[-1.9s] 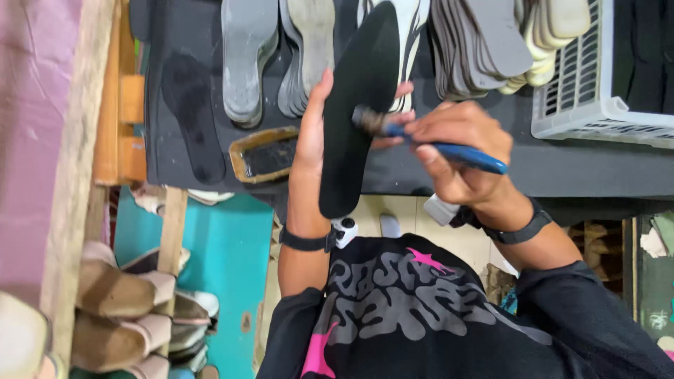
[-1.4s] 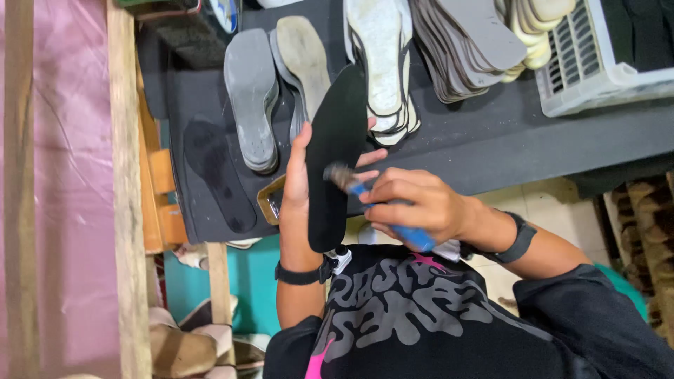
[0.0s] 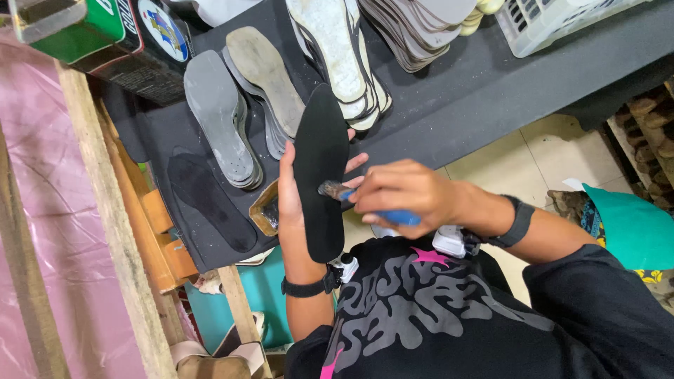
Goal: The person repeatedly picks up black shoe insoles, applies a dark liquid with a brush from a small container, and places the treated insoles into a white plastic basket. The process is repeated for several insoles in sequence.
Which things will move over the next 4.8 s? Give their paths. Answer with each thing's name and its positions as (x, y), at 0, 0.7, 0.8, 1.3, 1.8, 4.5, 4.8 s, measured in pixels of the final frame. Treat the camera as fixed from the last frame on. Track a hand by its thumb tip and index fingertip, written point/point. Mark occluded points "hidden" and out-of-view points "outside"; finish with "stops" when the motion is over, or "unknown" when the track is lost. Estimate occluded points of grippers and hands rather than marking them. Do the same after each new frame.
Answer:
blue-handled brush: (369, 204) (389, 207) (398, 178) (389, 194) (298, 190) (315, 198) (315, 198)
black pointed insole: (320, 172) (328, 164) (330, 166) (290, 190) (245, 228) outside outside
left hand: (285, 140)/(334, 124) (293, 134)/(342, 116) (295, 135)/(344, 117) (245, 173)/(290, 143) (192, 228)/(224, 189) (541, 48)/(556, 51) (532, 43)/(546, 47)
right hand: (365, 220)/(363, 210) (379, 228)/(383, 218) (385, 193)/(391, 187) (378, 209)/(375, 203) (312, 211)/(285, 207) outside outside

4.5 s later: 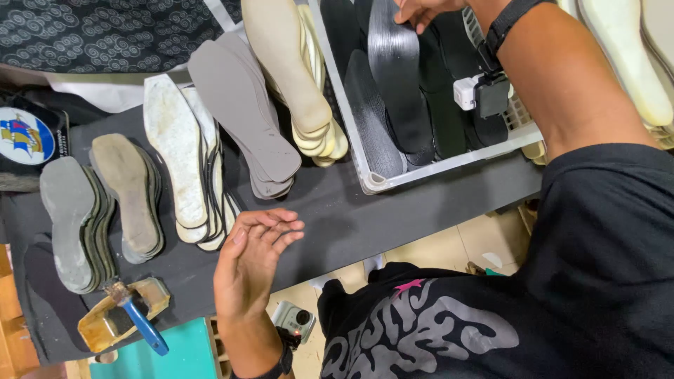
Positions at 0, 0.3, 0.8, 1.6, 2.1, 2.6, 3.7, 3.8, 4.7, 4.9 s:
blue-handled brush: (137, 316) (137, 316) (137, 316) (137, 316) (137, 316) (128, 300) (116, 295) (115, 304) (118, 288) (103, 301)
black pointed insole: (399, 72) (398, 98) (402, 94) hidden hidden hidden hidden hidden hidden hidden
black pointed insole: (51, 290) (51, 290) (51, 290) (51, 290) (51, 290) (45, 282) (42, 286) (41, 288) (40, 321) (40, 322)
left hand: (242, 231)/(272, 223) (238, 223)/(268, 216) (228, 230)/(258, 223) outside (69, 305)/(38, 311) (75, 296)/(21, 310) (72, 301)/(24, 311) (64, 304)/(30, 310) (39, 355)/(43, 317) (34, 358)/outside
right hand: (395, 19)/(402, 19) (394, 52)/(404, 47) (403, 38)/(403, 25) (289, 183)/(270, 156) (135, 296)/(123, 283) (144, 322)/(103, 334) (98, 314)/(91, 308) (94, 324)/(88, 317) (93, 308)/(94, 301) (77, 319)/(73, 313)

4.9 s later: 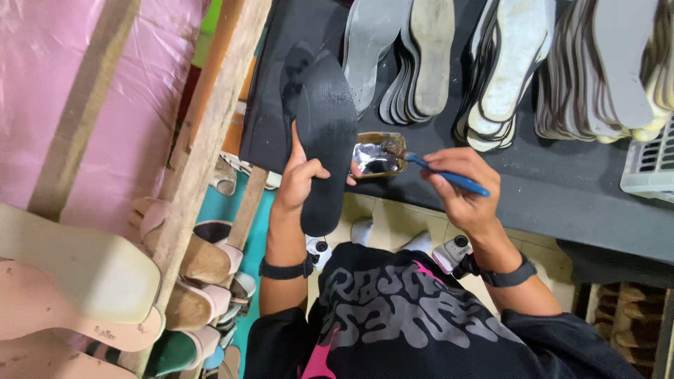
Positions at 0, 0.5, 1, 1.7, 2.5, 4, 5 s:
blue-handled brush: (435, 171) (527, 146) (508, 130) (530, 123) (459, 164) (651, 229) (623, 296)
black pointed insole: (325, 142) (392, 142) (440, 150) (443, 145) (420, 144) (523, 211) (577, 203)
left hand: (323, 172)/(314, 106) (394, 152)/(394, 91) (399, 134)/(461, 117) (389, 119)/(467, 112) (351, 99)/(447, 94) (519, 177)/(558, 178) (581, 177)/(617, 166)
right hand: (430, 173)/(432, 165) (545, 155)/(551, 144) (522, 137)/(550, 124) (539, 131)/(558, 122) (471, 178)/(485, 167) outside (656, 328)/outside

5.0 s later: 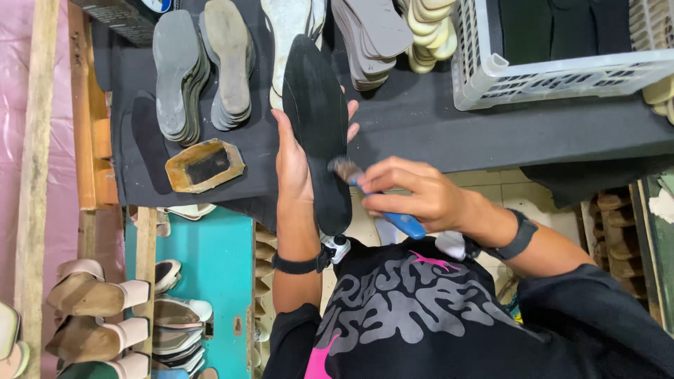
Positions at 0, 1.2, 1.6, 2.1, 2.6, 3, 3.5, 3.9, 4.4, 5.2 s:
blue-handled brush: (376, 198) (385, 179) (386, 139) (382, 185) (367, 196) (359, 133) (306, 176) (260, 219) (231, 196) (177, 215)
black pointed insole: (319, 132) (336, 144) (336, 126) (339, 107) (329, 93) (323, 86) (266, 93) (227, 109) (198, 106) (150, 113)
left hand: (270, 111)/(324, 85) (299, 119)/(345, 101) (303, 120)/(345, 109) (308, 105)/(355, 88) (298, 85)/(342, 68) (289, 76)/(335, 56) (235, 84)/(279, 62) (193, 103)/(235, 79) (159, 98)/(203, 72) (115, 107)/(151, 80)
right hand: (373, 216)/(369, 202) (377, 194)/(375, 184) (373, 148)/(376, 135) (372, 196)/(373, 188) (361, 208)/(357, 196) (346, 140)/(345, 127) (297, 187)/(297, 180) (255, 226)/(252, 218) (227, 201)/(224, 192) (172, 221)/(169, 215)

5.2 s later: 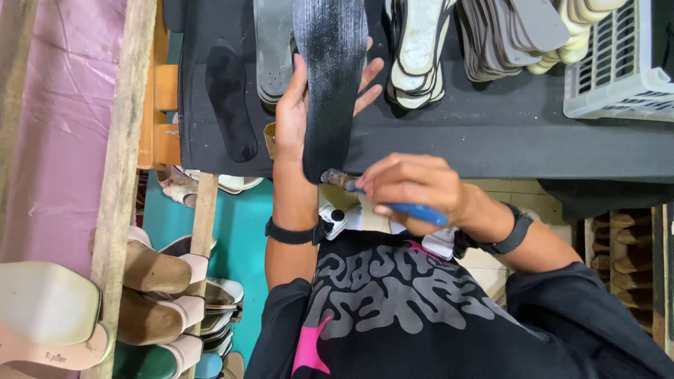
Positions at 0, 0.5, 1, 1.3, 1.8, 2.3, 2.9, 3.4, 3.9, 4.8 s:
blue-handled brush: (383, 197) (386, 154) (384, 194) (409, 149) (422, 132) (385, 156) (340, 125) (326, 134) (332, 133) (344, 131)
black pointed insole: (331, 72) (305, 74) (295, 63) (304, 62) (366, 51) (372, 51) (227, 100) (245, 88) (427, 96) outside
left hand: (294, 55)/(347, 33) (292, 52)/(344, 34) (293, 45)/(343, 24) (296, 51)/(350, 33) (323, 83)/(368, 67) (326, 73)/(357, 60) (211, 114)/(246, 93) (225, 108)/(262, 88) (367, 94)/(395, 93) outside
right hand: (372, 203)/(374, 196) (367, 153)/(373, 143) (370, 197)/(371, 188) (387, 152)/(394, 141) (411, 136)/(412, 124) (384, 156)/(389, 142) (334, 135)/(325, 121) (350, 179)/(321, 153) (492, 138)/(490, 115) outside

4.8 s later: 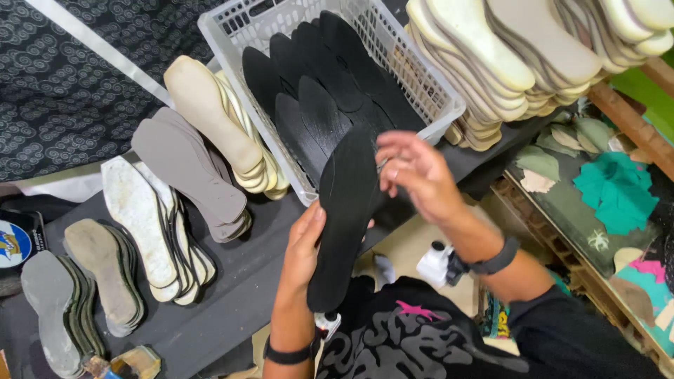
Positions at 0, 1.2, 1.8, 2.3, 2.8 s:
black pointed insole: (342, 216) hidden (353, 99) (383, 77) hidden
left hand: (322, 207)/(350, 196) (261, 181)/(280, 166) (320, 117)/(318, 98) (304, 119)/(310, 101) outside

